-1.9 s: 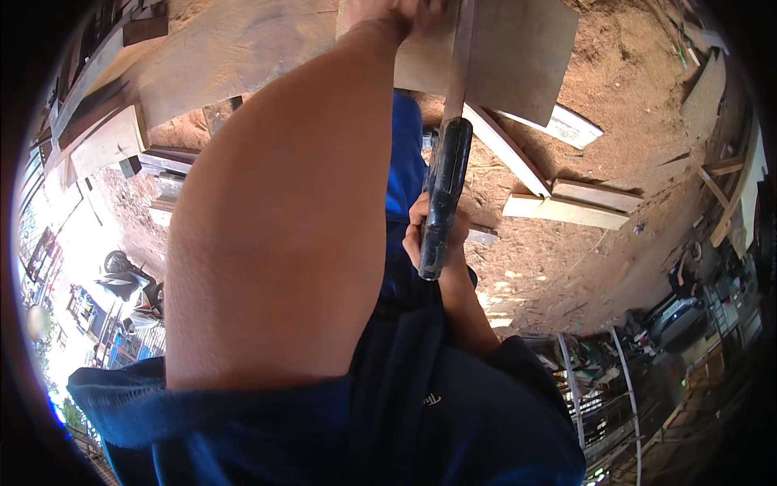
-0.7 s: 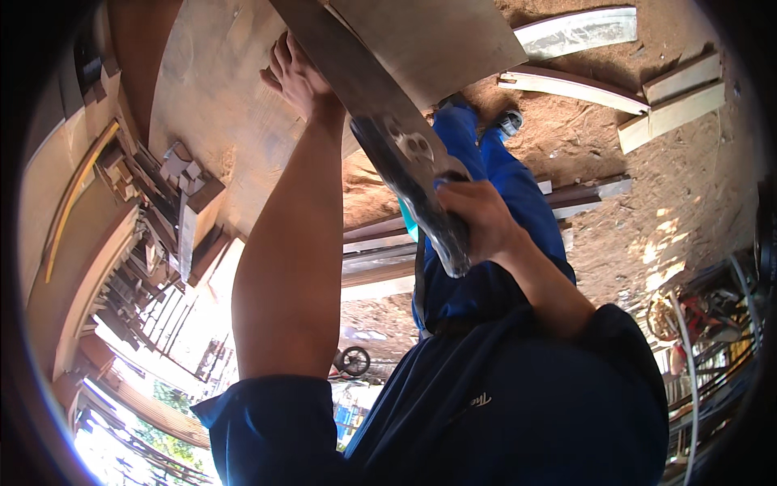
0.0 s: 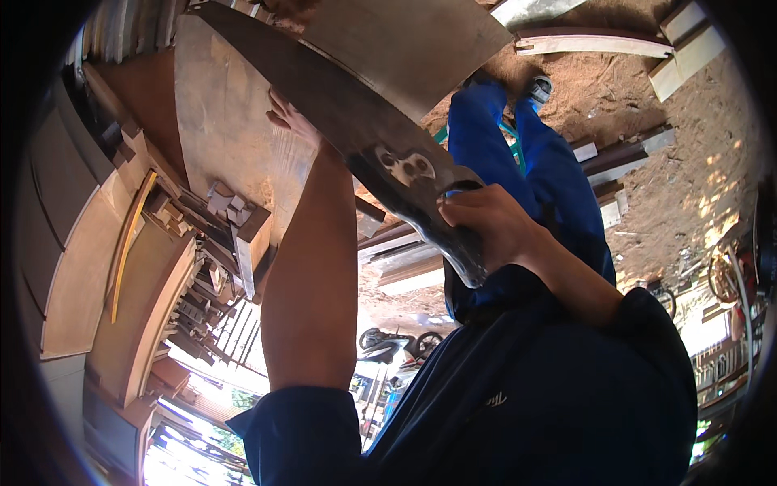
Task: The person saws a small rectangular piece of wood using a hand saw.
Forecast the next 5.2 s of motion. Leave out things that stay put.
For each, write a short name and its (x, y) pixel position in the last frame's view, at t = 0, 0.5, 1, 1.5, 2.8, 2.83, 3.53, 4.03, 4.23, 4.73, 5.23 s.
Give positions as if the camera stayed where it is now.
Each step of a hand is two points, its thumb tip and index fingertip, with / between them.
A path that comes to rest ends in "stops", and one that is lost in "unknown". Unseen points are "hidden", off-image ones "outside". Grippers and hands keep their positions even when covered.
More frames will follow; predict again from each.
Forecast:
hand saw with black handle: (358, 122) (328, 102) (381, 139) (314, 93) (311, 85) (311, 86) (359, 121) (404, 156) (407, 152) (410, 153) (405, 149)
right hand: (453, 250)/(445, 225) (421, 221)/(413, 185) (491, 257)/(481, 231) (404, 216)/(384, 184) (399, 202)/(396, 176) (400, 202)/(397, 176) (461, 245)/(462, 218) (508, 277)/(507, 255) (506, 275)/(506, 253) (498, 276)/(500, 248) (490, 270)/(495, 243)

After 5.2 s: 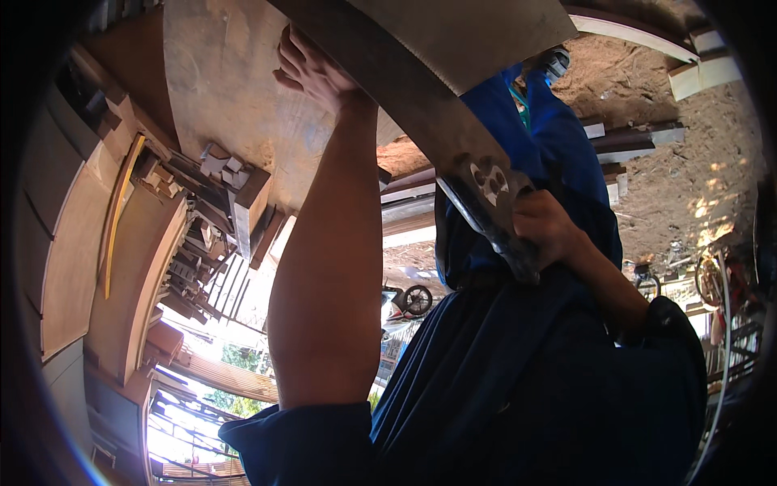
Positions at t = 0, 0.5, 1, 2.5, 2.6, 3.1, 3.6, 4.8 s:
hand saw with black handle: (431, 122) (406, 99) (384, 87) (484, 74) (478, 67) (477, 60) (468, 52) (437, 24)
left hand: (347, 31)/(300, 29) (355, 35)/(311, 29) (358, 30)/(306, 22) (352, 19)/(311, 12) (349, 17)/(310, 11) (336, 18)/(299, 11) (354, 15)/(313, 13) (357, 16)/(314, 12)
right hand: (509, 256)/(519, 231) (495, 241)/(493, 212) (481, 245)/(474, 208) (511, 210)/(507, 198) (511, 207)/(507, 198) (519, 205)/(514, 193) (513, 189)/(506, 177) (489, 176)/(481, 156)

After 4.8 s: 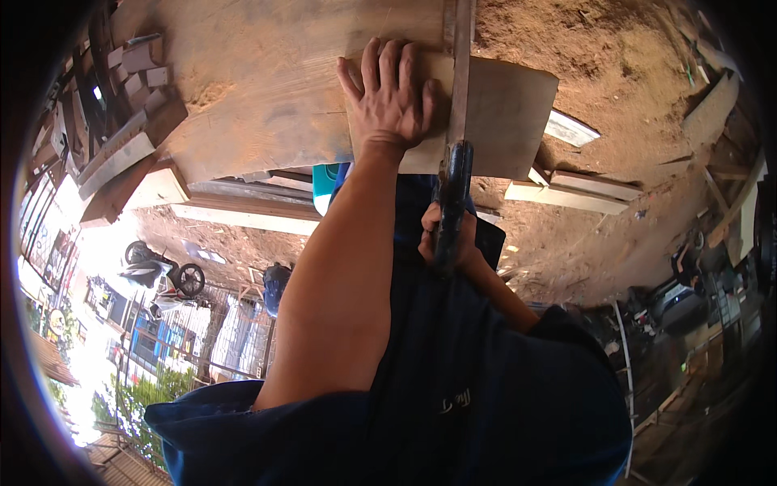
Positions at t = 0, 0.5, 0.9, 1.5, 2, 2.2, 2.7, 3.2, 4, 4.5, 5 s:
hand saw with black handle: (458, 134) (469, 114) (494, 93) (487, 123) (466, 145) (456, 213) (449, 247) (435, 218) (441, 217) (449, 191) (460, 145)
left hand: (431, 85)/(411, 44) (434, 79)/(412, 41) (438, 77)/(412, 38) (437, 63)/(416, 30) (430, 56)/(417, 29) (421, 55)/(411, 29) (425, 63)/(410, 33) (426, 72)/(408, 39) (424, 72)/(407, 41) (424, 74)/(407, 41) (424, 82)/(407, 46)
right hand: (422, 237)/(430, 227) (430, 225)/(441, 215) outside/(499, 17) (483, 42)/(480, 59) (429, 204)/(434, 204) (415, 294)/(429, 280) (406, 346)/(421, 341) (377, 331)/(392, 328) (394, 354)/(402, 334) (405, 337)/(417, 318) (419, 296)/(427, 280)

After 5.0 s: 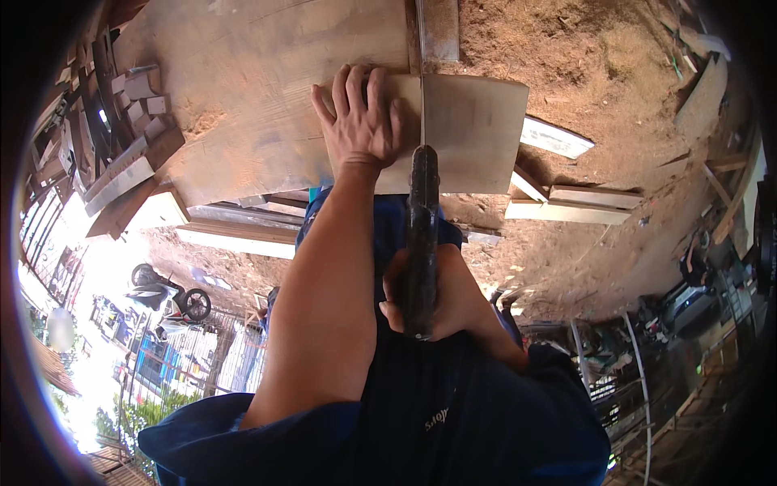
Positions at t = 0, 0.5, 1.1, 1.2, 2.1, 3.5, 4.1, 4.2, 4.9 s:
hand saw with black handle: (424, 158) (424, 114) (425, 131) (428, 130) (416, 183) (441, 253) (420, 214) (413, 216) (411, 224)
left hand: (398, 102)/(379, 68) (399, 104)/(382, 70) (393, 93)/(375, 62) (395, 91)/(376, 59) (397, 78)/(382, 46) (396, 86)/(379, 57) (392, 93)/(376, 58) stops
right hand: (390, 308)/(397, 292) (396, 261)/(403, 237) (383, 236)/(392, 221) (384, 234)/(391, 221) (383, 208)/(400, 215) (423, 349)/(441, 343) (394, 323)/(407, 314) (383, 319)/(396, 311) (387, 319)/(401, 312)

